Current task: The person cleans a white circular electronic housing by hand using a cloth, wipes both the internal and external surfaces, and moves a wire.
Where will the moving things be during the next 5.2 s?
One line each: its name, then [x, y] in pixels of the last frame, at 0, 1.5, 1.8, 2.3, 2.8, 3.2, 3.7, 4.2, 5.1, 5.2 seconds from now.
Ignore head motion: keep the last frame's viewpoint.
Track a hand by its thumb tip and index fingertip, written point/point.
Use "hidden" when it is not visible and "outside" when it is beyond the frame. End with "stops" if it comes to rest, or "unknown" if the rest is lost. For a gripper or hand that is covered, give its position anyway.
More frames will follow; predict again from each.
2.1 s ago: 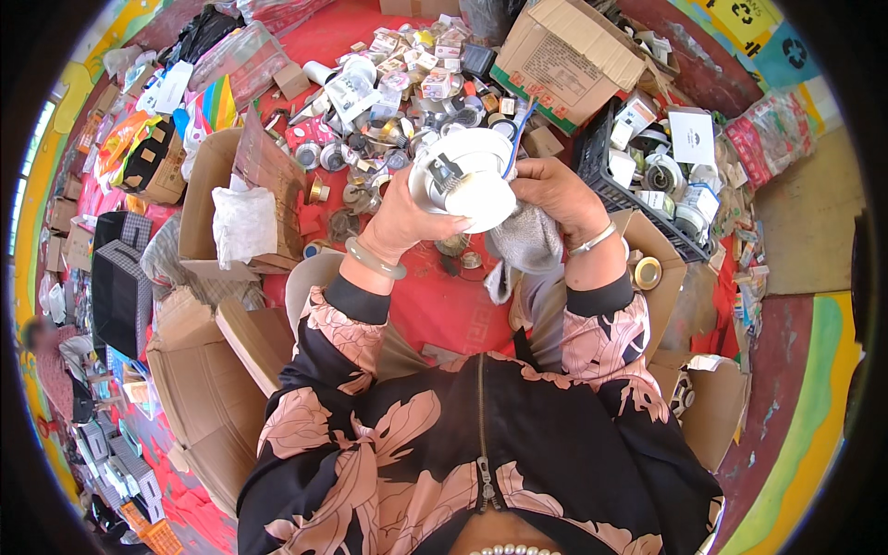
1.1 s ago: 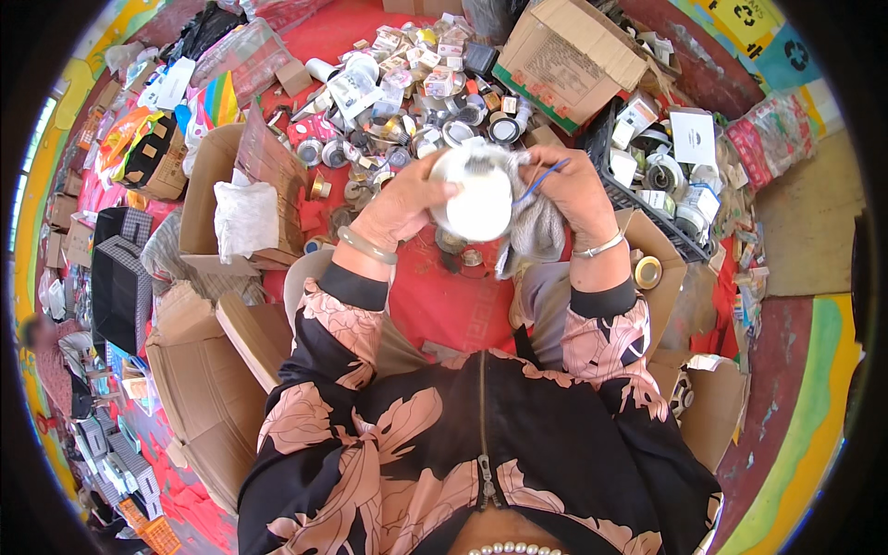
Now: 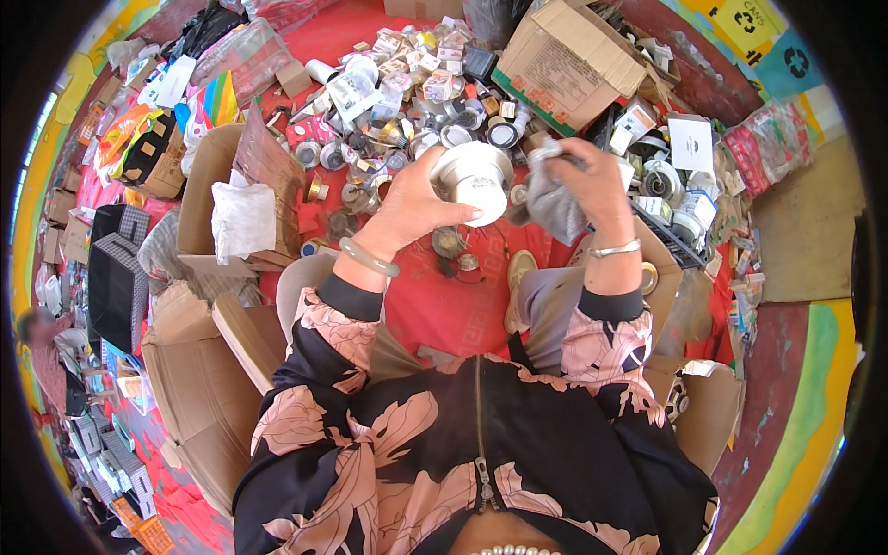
white round downlight housing with wire: [472, 183] [476, 218] [476, 213] [467, 176] [469, 179] [473, 183] [461, 154] [480, 146] [461, 169] [475, 158]
grey cleaning rag: [552, 198] [528, 238] [528, 237] [521, 235] [521, 233] [535, 225] [541, 144] [519, 160] [478, 180] [497, 182]
left hand: [476, 212]/[462, 158] [478, 251]/[476, 192] [480, 245]/[476, 187] [469, 197]/[456, 150] [467, 204]/[462, 154] [472, 199]/[463, 160] [427, 139]/[448, 134] [437, 140]/[471, 131] [454, 187]/[473, 136] [470, 189]/[473, 132]
right hand: [549, 168]/[547, 154] [508, 194]/[503, 189] [507, 190]/[505, 189] [507, 190]/[506, 192] [513, 189]/[507, 188] [534, 165]/[530, 164] [567, 144]/[570, 118] [522, 142]/[518, 116] [483, 175]/[491, 128] [486, 172]/[493, 127]

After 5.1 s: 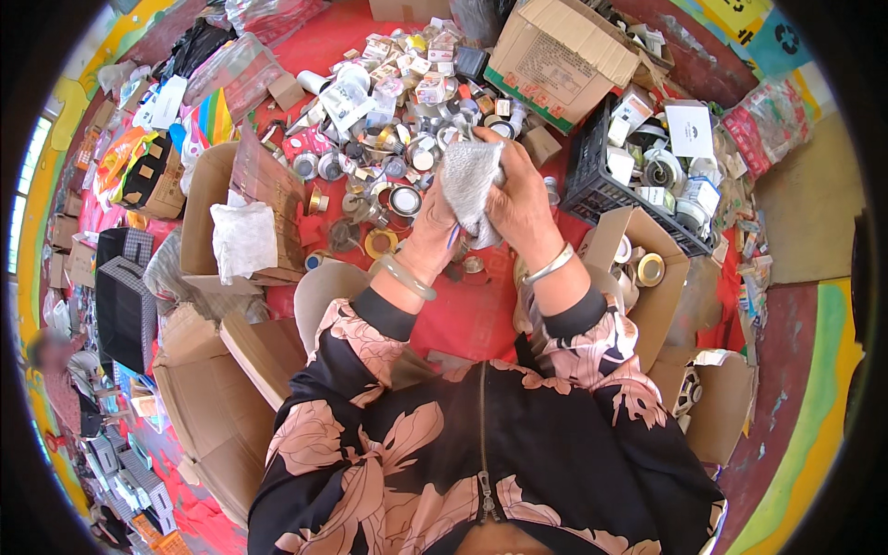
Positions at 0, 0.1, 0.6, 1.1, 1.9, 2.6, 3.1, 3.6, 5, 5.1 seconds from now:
white round downlight housing with wire: [455, 178] [468, 165] [480, 176] [476, 170] [469, 173] [465, 185] [473, 182] [510, 125] [472, 175] [466, 185]
grey cleaning rag: [473, 187] [492, 188] [509, 189] [503, 211] [507, 186] [546, 165] [513, 232] [512, 174] [489, 123] [470, 145]
left hand: [448, 198]/[466, 142] [464, 199]/[465, 138] [510, 235]/[475, 135] [484, 216]/[463, 133] [486, 197]/[448, 129] [477, 220]/[455, 141] [488, 254]/[496, 175] [434, 166]/[417, 154] [497, 200]/[490, 152] [494, 207]/[489, 163]
right hand: [478, 181]/[483, 133] [481, 178]/[484, 131] [527, 185]/[498, 139] [483, 200]/[481, 142] [506, 160]/[504, 136] [598, 132]/[575, 128] [504, 207]/[495, 179] [539, 148]/[533, 145] [490, 166]/[494, 138] [483, 176]/[477, 154]

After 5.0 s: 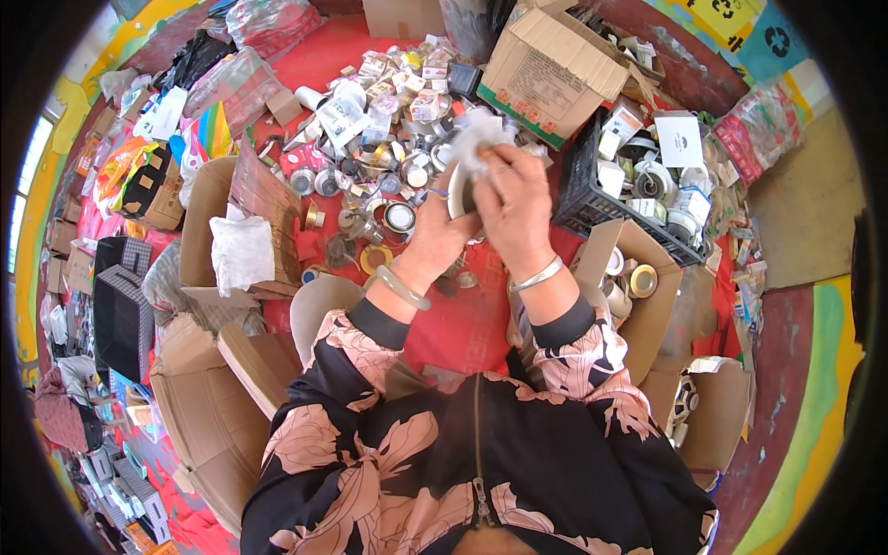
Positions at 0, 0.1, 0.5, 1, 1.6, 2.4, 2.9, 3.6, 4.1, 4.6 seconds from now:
white round downlight housing with wire: [462, 191] [457, 201] [466, 184] [473, 199] [475, 191] [345, 187] [269, 189] [315, 226] [335, 194] [456, 178]
grey cleaning rag: [479, 140] [460, 162] [547, 177] [492, 159] [526, 192] [477, 213] [322, 302] stops
white wipe cloth: [241, 253] [241, 253] [241, 253] [241, 253] [241, 253] [241, 253] [241, 253] [228, 222] [494, 124] [483, 187]
left hand: [486, 215]/[480, 169] [484, 222]/[479, 179] [469, 204]/[461, 167] [489, 218]/[475, 171] [475, 212]/[467, 171] [322, 213]/[327, 167] [259, 212]/[261, 174] [287, 249]/[302, 197] [277, 213]/[327, 166] [428, 186]/[450, 149]
right hand: [479, 182]/[483, 156] [472, 192]/[466, 171] [555, 157]/[561, 147] [499, 177]/[503, 167] [541, 160]/[546, 155] [457, 203]/[451, 210] [307, 228]/[303, 206] [241, 173]/[228, 183] [531, 86]/[503, 78] [495, 141]/[496, 126]

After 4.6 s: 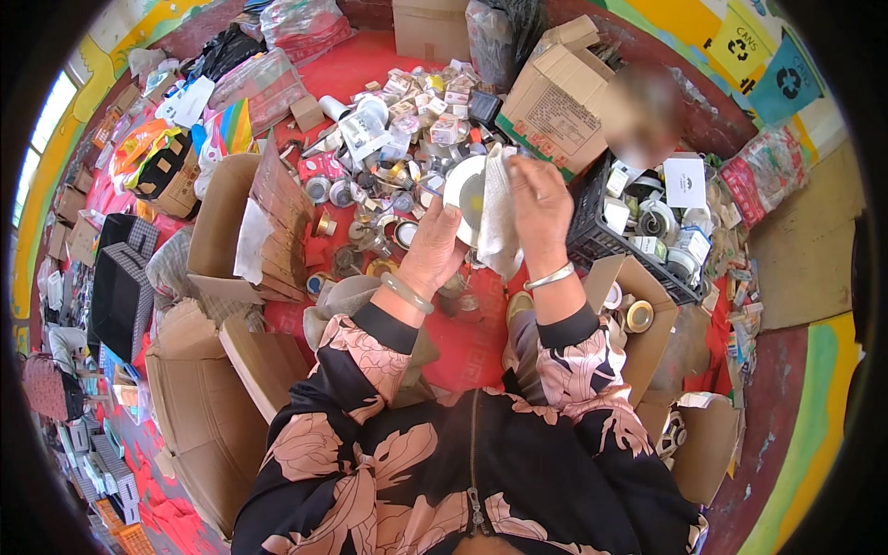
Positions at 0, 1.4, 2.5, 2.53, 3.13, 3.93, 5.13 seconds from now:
white round downlight housing with wire: [475, 200] [442, 192] [441, 180] [441, 180] [447, 193] [447, 204] [467, 224]
white wipe cloth: [498, 211] [458, 167] [459, 203] [460, 203] [469, 195] [458, 197] [526, 190]
left hand: [449, 204]/[470, 173] [440, 212]/[452, 170] [379, 204]/[433, 175] [377, 202]/[432, 175] [414, 197]/[448, 179] [424, 186]/[458, 180] [432, 195]/[461, 184]
right hand: [513, 169]/[515, 155] [464, 201]/[474, 161] [435, 249]/[416, 210] [435, 248]/[415, 209] [436, 215]/[435, 168] [445, 211]/[457, 164] [495, 174]/[503, 148]

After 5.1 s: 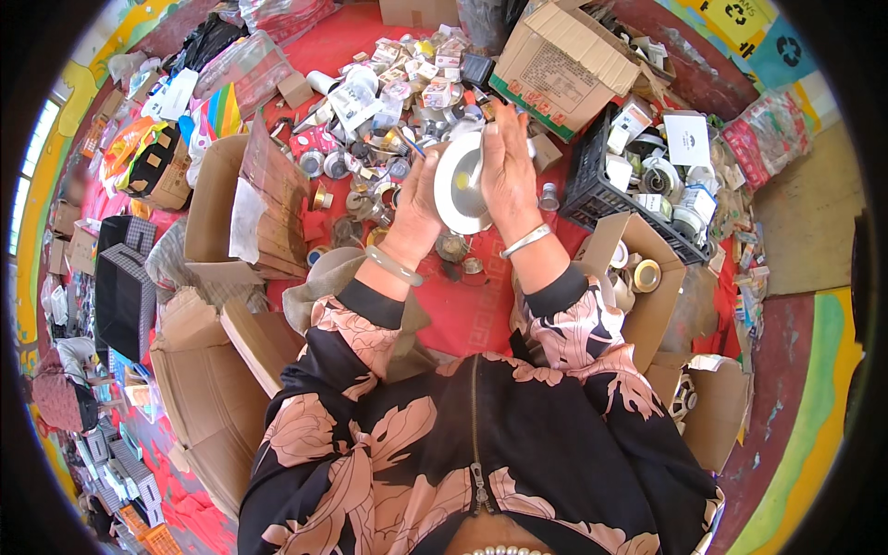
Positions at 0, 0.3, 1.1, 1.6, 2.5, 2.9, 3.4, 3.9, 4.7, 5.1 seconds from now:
white round downlight housing with wire: [465, 182] [445, 163] [468, 186] [474, 191] [455, 175] [477, 189] [476, 188] [470, 187] [432, 159] [434, 163]
white wipe cloth: [524, 143] [527, 128] [530, 201] [524, 207] [524, 183] [520, 188] [497, 170] [464, 155] [450, 163] [431, 160]
left hand: [426, 153]/[456, 141] [386, 143]/[432, 130] [434, 171]/[462, 146] [449, 180]/[469, 151] [409, 156]/[450, 142] [448, 174]/[472, 149] [450, 174]/[471, 149] [450, 175]/[464, 150] [367, 146]/[444, 125] [396, 142]/[442, 128]
right hand: [491, 129]/[499, 103] [552, 124]/[545, 121] [506, 154]/[505, 150] [502, 150]/[503, 152] [533, 145]/[529, 136] [511, 152]/[514, 144] [499, 154]/[499, 143] [479, 161]/[485, 153] [461, 173]/[467, 127] [440, 162]/[450, 119]

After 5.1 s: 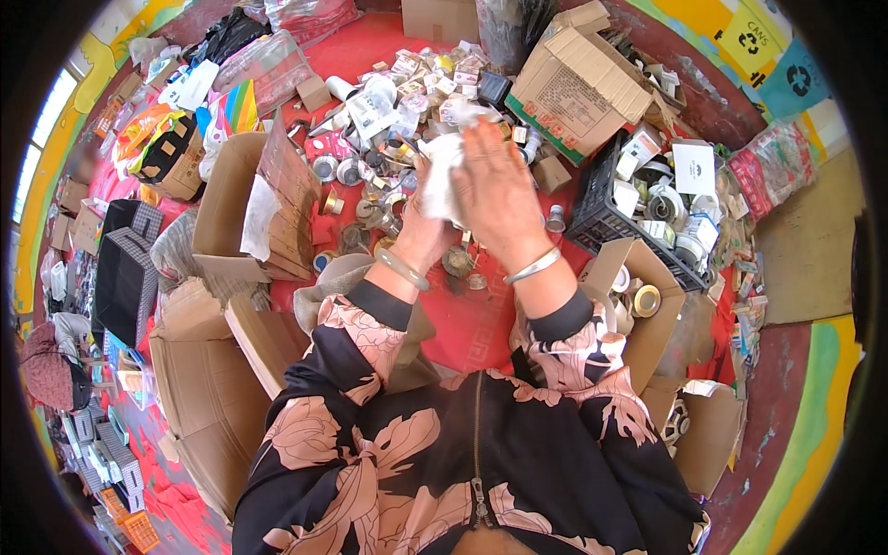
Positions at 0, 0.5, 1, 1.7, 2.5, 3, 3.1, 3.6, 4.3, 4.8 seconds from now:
white round downlight housing with wire: [452, 178] [459, 178] [468, 175] [459, 178] [483, 191] [465, 185] [462, 186] [472, 203] [470, 188] [471, 192]
white wipe cloth: [451, 175] [477, 174] [427, 187] [468, 209] [446, 188] [502, 202] [498, 205] [498, 187] [442, 234] [512, 195]
left hand: [419, 155]/[463, 145] [411, 156]/[454, 147] [417, 172]/[455, 150] [416, 152]/[463, 149] [445, 169]/[471, 158] [421, 154]/[462, 151] [421, 156]/[464, 153] [435, 166]/[472, 164] [429, 169]/[462, 166] [431, 159]/[470, 159]
right hand: [459, 177]/[472, 137] [477, 186]/[495, 148] [442, 209]/[450, 160] [479, 225]/[480, 181] [460, 210]/[458, 163] [502, 220]/[503, 179] [504, 224]/[506, 182] [504, 217]/[493, 174] [467, 251]/[445, 208] [502, 219]/[508, 180]

